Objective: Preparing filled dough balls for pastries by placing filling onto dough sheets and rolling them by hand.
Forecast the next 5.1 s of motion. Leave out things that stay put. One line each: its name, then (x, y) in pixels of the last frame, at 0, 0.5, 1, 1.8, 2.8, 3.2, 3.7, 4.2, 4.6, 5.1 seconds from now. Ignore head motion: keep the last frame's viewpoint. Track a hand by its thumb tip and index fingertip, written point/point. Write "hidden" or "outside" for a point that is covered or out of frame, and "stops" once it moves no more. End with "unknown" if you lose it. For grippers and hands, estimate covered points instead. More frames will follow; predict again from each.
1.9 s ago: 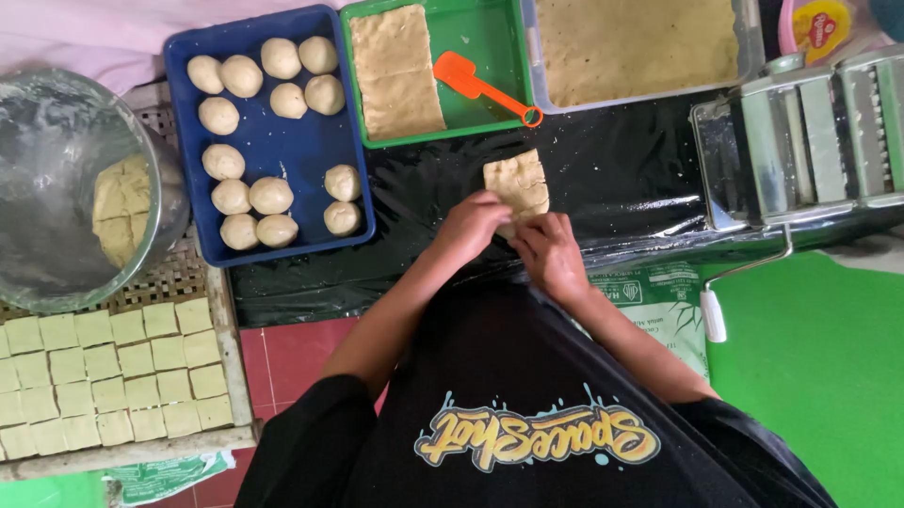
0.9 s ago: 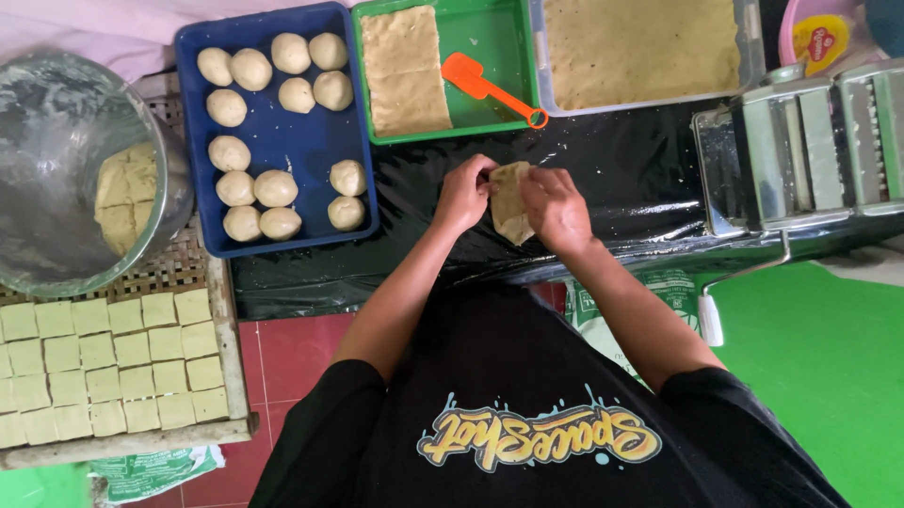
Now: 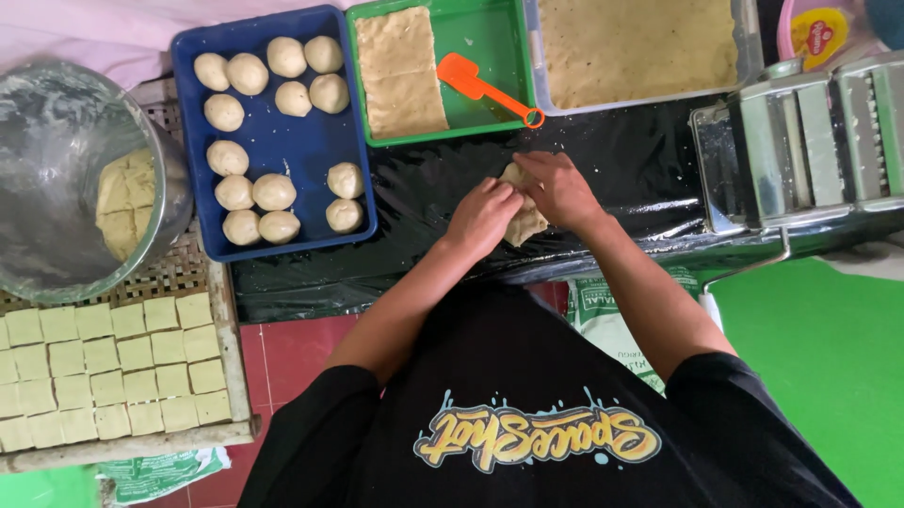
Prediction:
left hand: (517, 202)/(517, 202) (499, 206)/(494, 188) (506, 204)/(509, 195) (509, 231)/(514, 200) (515, 212)/(520, 210) (517, 250)/(522, 211) (514, 240)/(522, 222) (512, 256)/(517, 222) (524, 249)/(522, 213) (515, 238)/(513, 183)
right hand: (525, 185)/(512, 156) (517, 186)/(517, 157) (528, 196)/(521, 172) (548, 213)/(546, 197) (559, 210)/(558, 187) (532, 225)/(535, 220) (537, 232)/(533, 221) (550, 203)/(548, 182) (529, 191)/(516, 160) (526, 231)/(517, 201)

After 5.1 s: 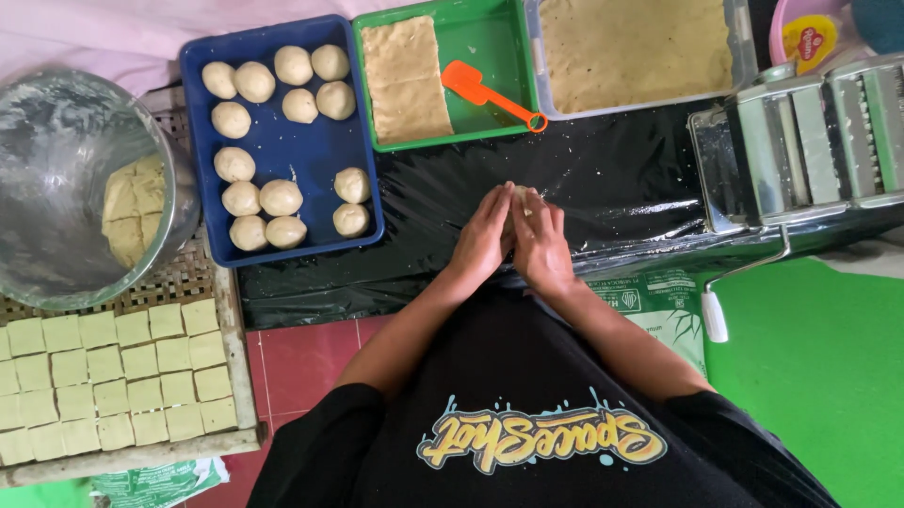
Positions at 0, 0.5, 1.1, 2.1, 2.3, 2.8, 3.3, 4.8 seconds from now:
filled dough piece: (518, 213) (522, 217) (521, 204) (532, 199) (527, 208) (525, 209) (524, 210) hidden
left hand: (514, 237)/(512, 183) (509, 248)/(516, 193) (510, 225)/(525, 186) (545, 183)/(531, 169) (532, 180)/(525, 166) (523, 170)/(533, 167) (515, 174)/(525, 154) (513, 170)/(528, 173)
right hand: (525, 230)/(516, 200) (522, 245)/(526, 193) (523, 229)/(528, 189) (559, 169)/(530, 169) (545, 185)/(523, 185) (550, 180)/(527, 177) (544, 181)/(525, 184) (521, 169)/(519, 154)

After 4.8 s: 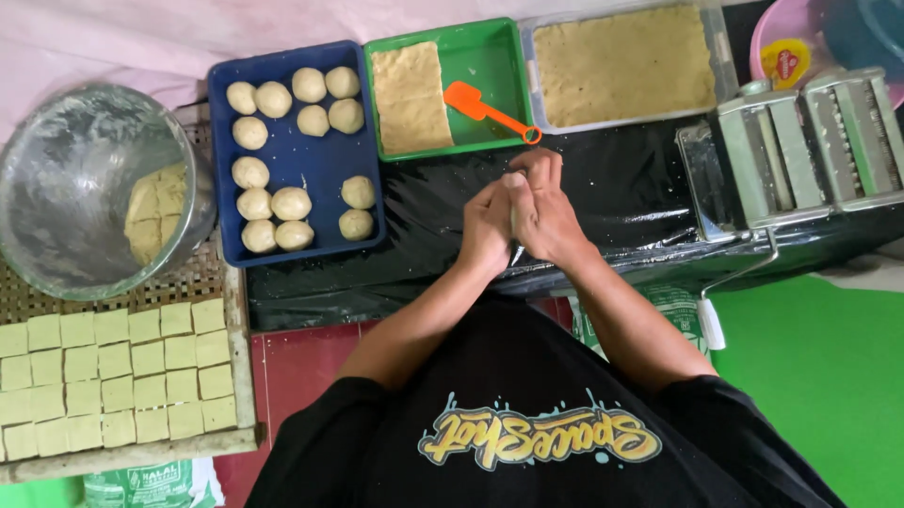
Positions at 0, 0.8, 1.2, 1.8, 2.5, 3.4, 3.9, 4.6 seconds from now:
filled dough piece: hidden (502, 208) (499, 210) (495, 213) (551, 218) (535, 217) (535, 228) (518, 171)
left hand: (508, 184)/(523, 187) (486, 182)/(497, 159) (482, 182)/(494, 186) (478, 191)/(488, 175) (522, 179)/(534, 181) (515, 186)/(527, 176) (515, 203)/(536, 184) (501, 141)/(508, 136)
right hand: (514, 177)/(512, 165) (519, 182)/(503, 176) (477, 186)/(482, 172) (520, 189)/(504, 186) (582, 193)/(564, 176) (563, 192)/(555, 163) (545, 188)/(535, 178) (533, 157)/(524, 133)

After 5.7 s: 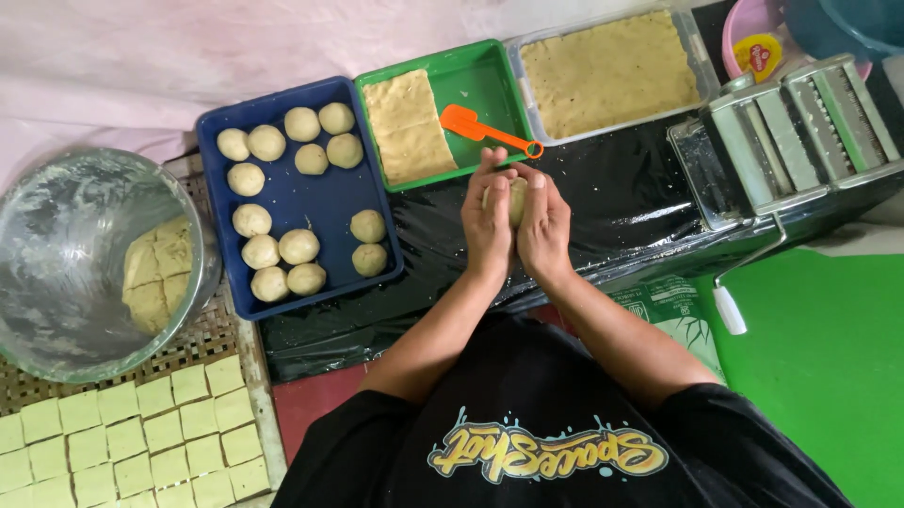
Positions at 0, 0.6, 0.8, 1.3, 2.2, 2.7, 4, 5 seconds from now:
filled dough piece: (514, 202) (518, 214) (529, 208) (556, 192) (563, 193) (553, 198) stops
left hand: (503, 181)/(515, 177) (505, 179)/(501, 146) (527, 176)/(539, 174) (540, 169)/(551, 161) (537, 161)/(555, 169) (537, 171)/(555, 156) (542, 165)/(546, 151) (536, 177)/(564, 161)
right hand: (537, 176)/(509, 164) (521, 181)/(515, 163) (531, 174)/(527, 128) (578, 174)/(556, 162) (593, 155)/(576, 122) (570, 162)/(549, 178) (571, 157)/(555, 162) (576, 162)/(557, 156)

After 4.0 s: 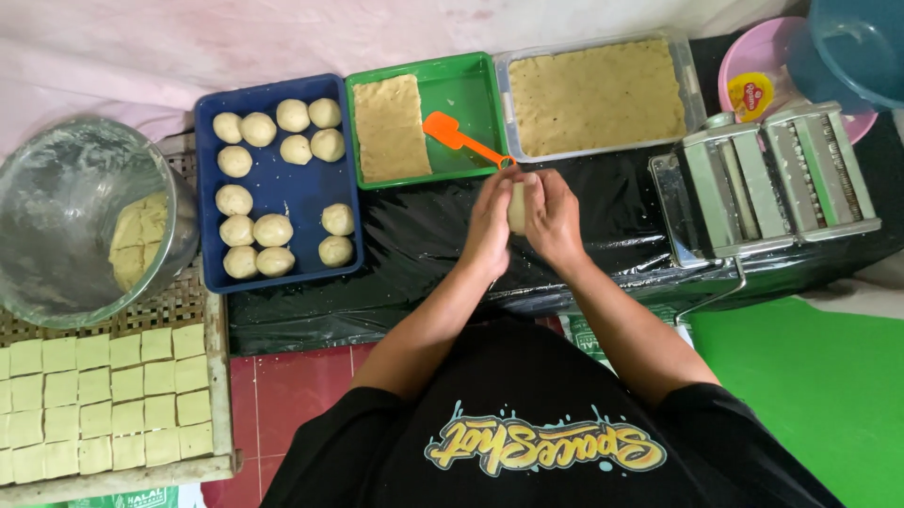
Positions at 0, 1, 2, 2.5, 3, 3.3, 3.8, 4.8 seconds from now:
left hand: (508, 181)/(515, 167) (496, 192)/(526, 179) (501, 173)/(501, 156) (510, 173)/(522, 163) (510, 184)/(517, 164) (517, 182)/(530, 167) (505, 172)/(513, 173) (518, 180)/(527, 201)
right hand: (534, 176)/(521, 179) (532, 181)/(517, 174) (528, 188)/(514, 179) (522, 183)/(523, 154) (530, 185)/(518, 170) (542, 180)/(524, 184) (562, 164)/(555, 152) (528, 176)/(531, 139)

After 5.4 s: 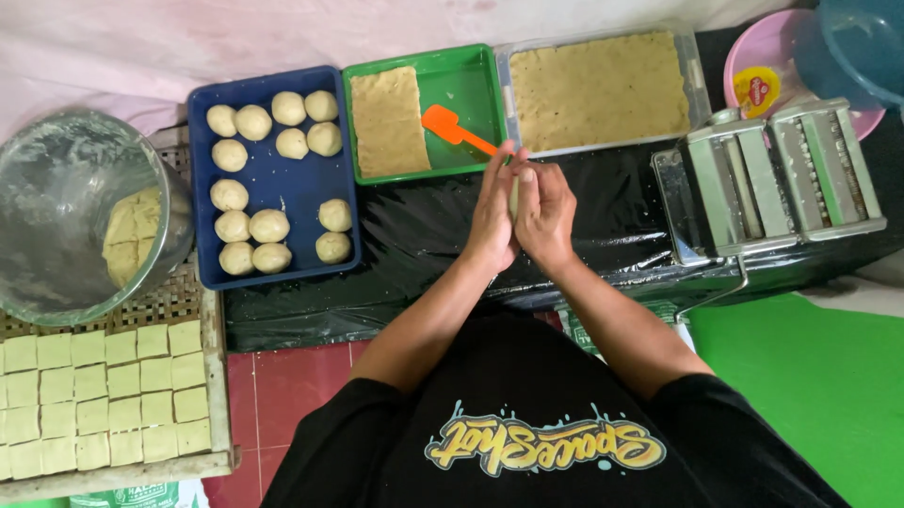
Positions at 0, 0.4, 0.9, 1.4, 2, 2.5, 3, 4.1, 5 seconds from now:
filled dough piece: (516, 199) (520, 210) (521, 199) (522, 203) (524, 215) (513, 206) hidden (530, 214) (515, 211)
left hand: (506, 167)/(510, 145) (507, 166)/(511, 141) (496, 165)/(513, 174) (507, 166)/(513, 154) (513, 161)/(530, 150) (499, 183)/(517, 152) (515, 173)/(527, 175) (527, 175)/(536, 178) (503, 173)/(513, 171)
right hand: (531, 177)/(515, 167) (526, 173)/(521, 159) (567, 165)/(549, 146) (540, 168)/(520, 185) (535, 177)/(517, 141) (537, 180)/(517, 177) (517, 190)/(516, 151) (550, 162)/(542, 133) (534, 172)/(513, 179)

